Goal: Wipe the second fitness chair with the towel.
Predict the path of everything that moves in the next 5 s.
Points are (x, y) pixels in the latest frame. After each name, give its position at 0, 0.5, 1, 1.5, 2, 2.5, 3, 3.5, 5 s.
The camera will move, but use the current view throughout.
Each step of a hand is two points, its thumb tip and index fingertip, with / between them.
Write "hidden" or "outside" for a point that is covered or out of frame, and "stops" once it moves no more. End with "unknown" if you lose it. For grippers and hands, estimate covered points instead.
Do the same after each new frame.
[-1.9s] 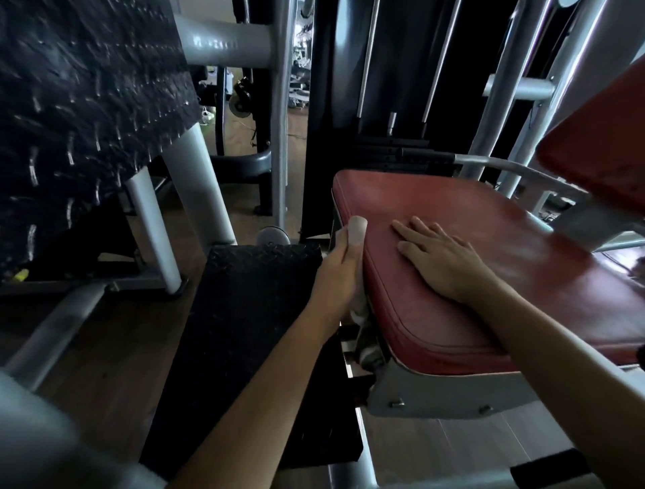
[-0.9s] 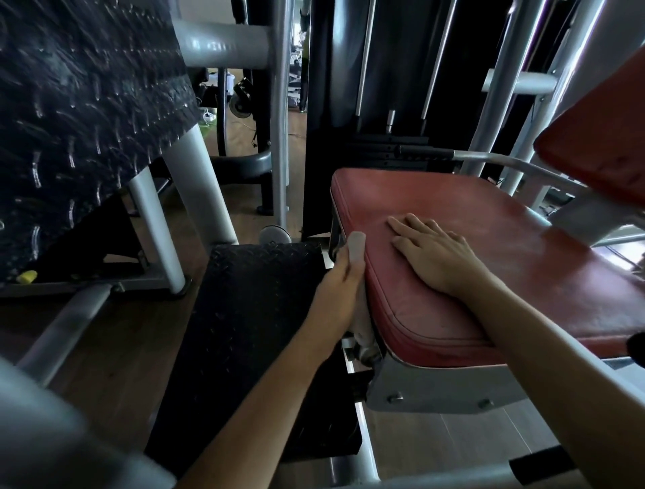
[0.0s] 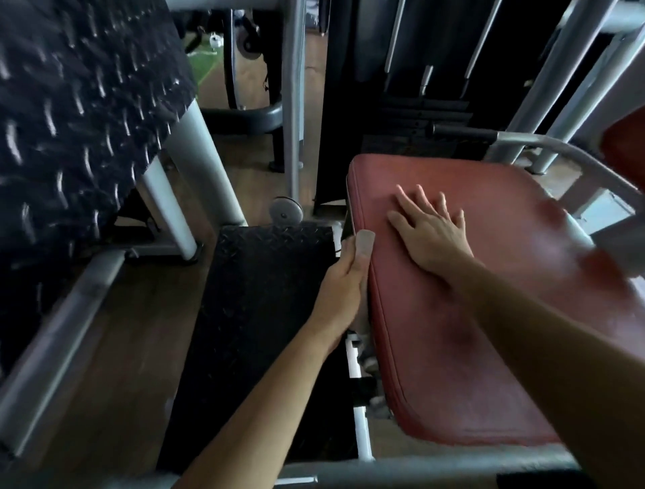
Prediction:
small light grey towel: (364, 257) (353, 191) (357, 194) (355, 190) (357, 188) (358, 196) (355, 201) (355, 156) (353, 162)
left hand: (368, 246)/(379, 241) (355, 187)/(350, 193) (354, 196)/(345, 191) (356, 192)/(350, 185) (353, 189)/(344, 184) (356, 195)/(344, 190) (358, 200)/(344, 191) (353, 157)/(351, 152) (359, 164)/(349, 159)
right hand: (392, 215)/(395, 190) (403, 210)/(401, 188) (402, 213)/(402, 189) (403, 212)/(403, 190) (402, 213)/(402, 190) (403, 213)/(403, 190) (432, 175)/(428, 165) (421, 186)/(432, 168) (421, 185)/(432, 165)

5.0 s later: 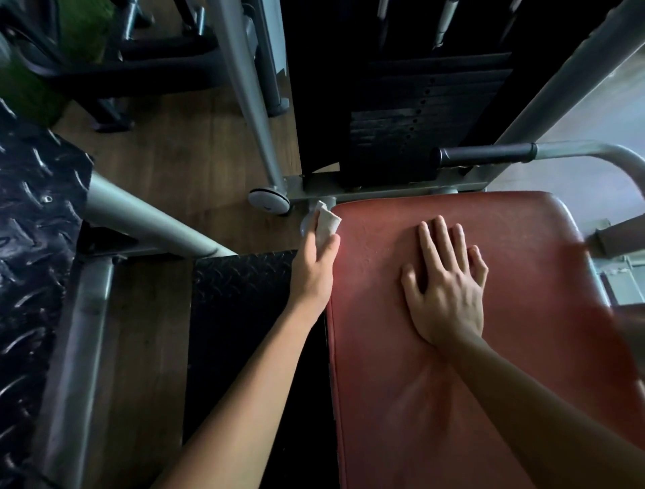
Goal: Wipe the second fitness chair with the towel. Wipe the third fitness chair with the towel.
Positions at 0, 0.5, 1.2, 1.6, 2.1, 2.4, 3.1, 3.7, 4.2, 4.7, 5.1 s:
small light grey towel: (326, 224) (355, 245) (414, 305) (418, 300) (471, 339) (482, 359) hidden hidden hidden hidden hidden
left hand: (332, 234)/(322, 213) (375, 272)/(374, 236) (385, 334)/(351, 290) (400, 354)/(353, 296) (390, 351)/(359, 301) (386, 349)/(363, 304) unknown
right hand: (412, 265)/(430, 226) (466, 312)/(458, 270) (423, 362)/(413, 301) (444, 332)/(441, 313) (468, 377)/(457, 329) (505, 381)/(478, 343) unknown

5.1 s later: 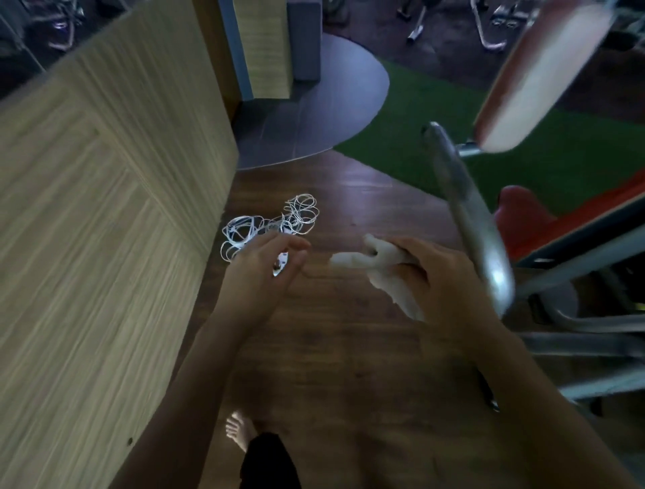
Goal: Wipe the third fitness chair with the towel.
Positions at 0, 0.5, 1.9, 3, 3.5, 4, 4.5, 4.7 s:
small light grey towel: (381, 266) (283, 154) (469, 65) (525, 195) (537, 200) (536, 199) (538, 203) (525, 198)
left hand: (304, 253)/(307, 249) (229, 125)/(238, 130) (462, 54)/(464, 60) (526, 186)/(535, 192) stops
right hand: (396, 262)/(385, 242) (291, 150)/(288, 140) (470, 58)/(478, 67) (515, 189)/(524, 197) (531, 192)/(542, 201) (532, 189)/(544, 199) (535, 194)/(548, 205) (518, 192)/(532, 199)

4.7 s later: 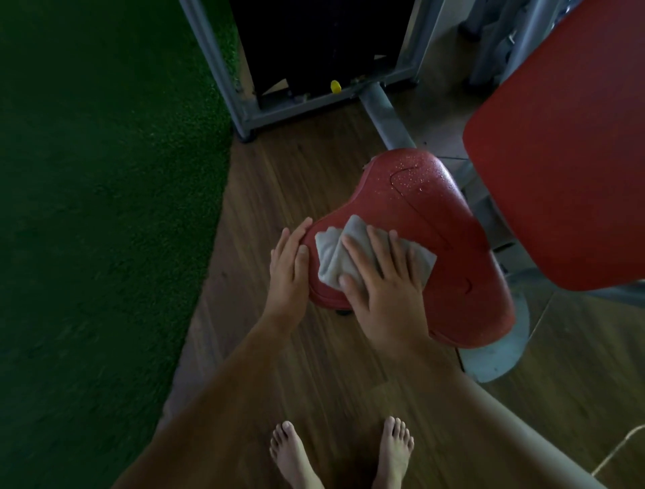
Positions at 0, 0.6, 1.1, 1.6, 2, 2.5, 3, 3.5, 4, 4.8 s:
small light grey towel: (363, 254) (382, 255) (461, 282) (428, 249) (413, 211) (418, 215) (439, 271) (432, 272) (431, 273) (409, 284)
left hand: (301, 243)/(309, 220) (330, 242)/(342, 214) (326, 253)/(340, 223) (337, 233)/(337, 210) (336, 232)/(337, 209) (334, 233)/(337, 209) (343, 233)/(340, 205) (345, 242)/(353, 212) (343, 249)/(356, 220) (340, 240)/(358, 223)
right hand: (349, 274)/(353, 237) (366, 269)/(370, 232) (456, 301)/(454, 266) (421, 274)/(417, 237) (405, 229)/(402, 199) (410, 231)/(407, 203) (425, 298)/(426, 256) (418, 292)/(427, 255) (424, 286)/(430, 251) (403, 299)/(419, 260)

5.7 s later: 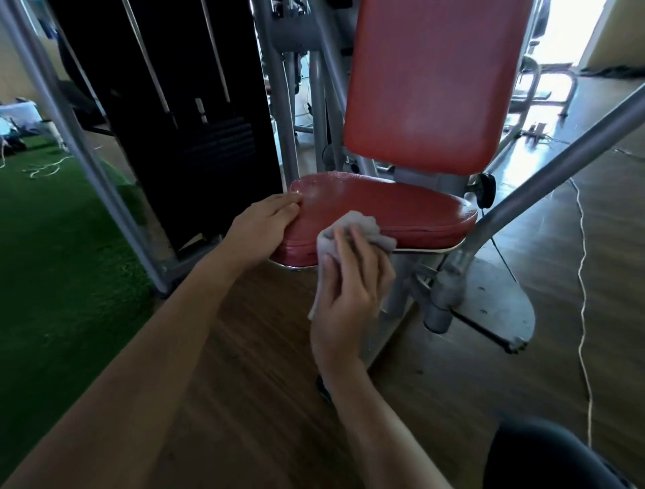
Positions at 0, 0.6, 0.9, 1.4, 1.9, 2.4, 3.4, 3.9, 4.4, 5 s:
small light grey towel: (343, 242) (305, 257) (339, 249) (356, 239) (349, 248) (380, 243) (423, 233) (414, 236) (452, 247) (448, 251)
left hand: (294, 201)/(305, 193) (291, 200)/(302, 195) (289, 201)/(303, 195) (290, 200)/(305, 194) (297, 203)/(317, 189) (338, 199)/(335, 196) (368, 201)/(374, 190) (370, 200)/(377, 191) (387, 197)/(366, 207) (408, 197)/(404, 188)
right hand: (328, 255)/(342, 231) (294, 256)/(304, 237) (334, 249)/(344, 231) (350, 247)/(360, 229) (345, 244)/(352, 227) (377, 236)/(387, 223) (417, 233)/(428, 218) (405, 241)/(415, 226) (457, 235)/(462, 225) (459, 236)/(476, 218)

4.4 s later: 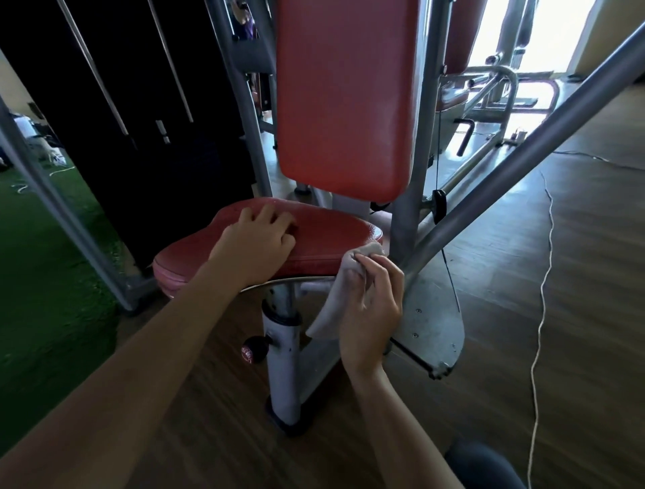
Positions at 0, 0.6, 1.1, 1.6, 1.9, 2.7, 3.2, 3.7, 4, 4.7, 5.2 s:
small light grey towel: (347, 280) (349, 282) (355, 277) (352, 281) (357, 286) (371, 277) (355, 285) (354, 232) (342, 227) (357, 230) (346, 216)
left hand: (284, 232)/(277, 238) (308, 231)/(315, 218) (307, 230)/(315, 217) (308, 230)/(316, 217) (307, 230)/(315, 217) (307, 229)/(314, 218) (308, 228)/(314, 217) (282, 235)/(287, 221) (283, 235)/(292, 219) (290, 241)/(292, 236) (275, 231)/(244, 226)
right hand: (350, 269)/(358, 258) (357, 268)/(379, 249) (362, 262)/(381, 243) (364, 263)/(377, 249) (370, 264)/(375, 252) (381, 259)/(384, 250) (363, 269)/(371, 254) (342, 213)/(332, 205) (324, 216)/(320, 204) (353, 220)/(376, 217) (328, 210)/(354, 205)

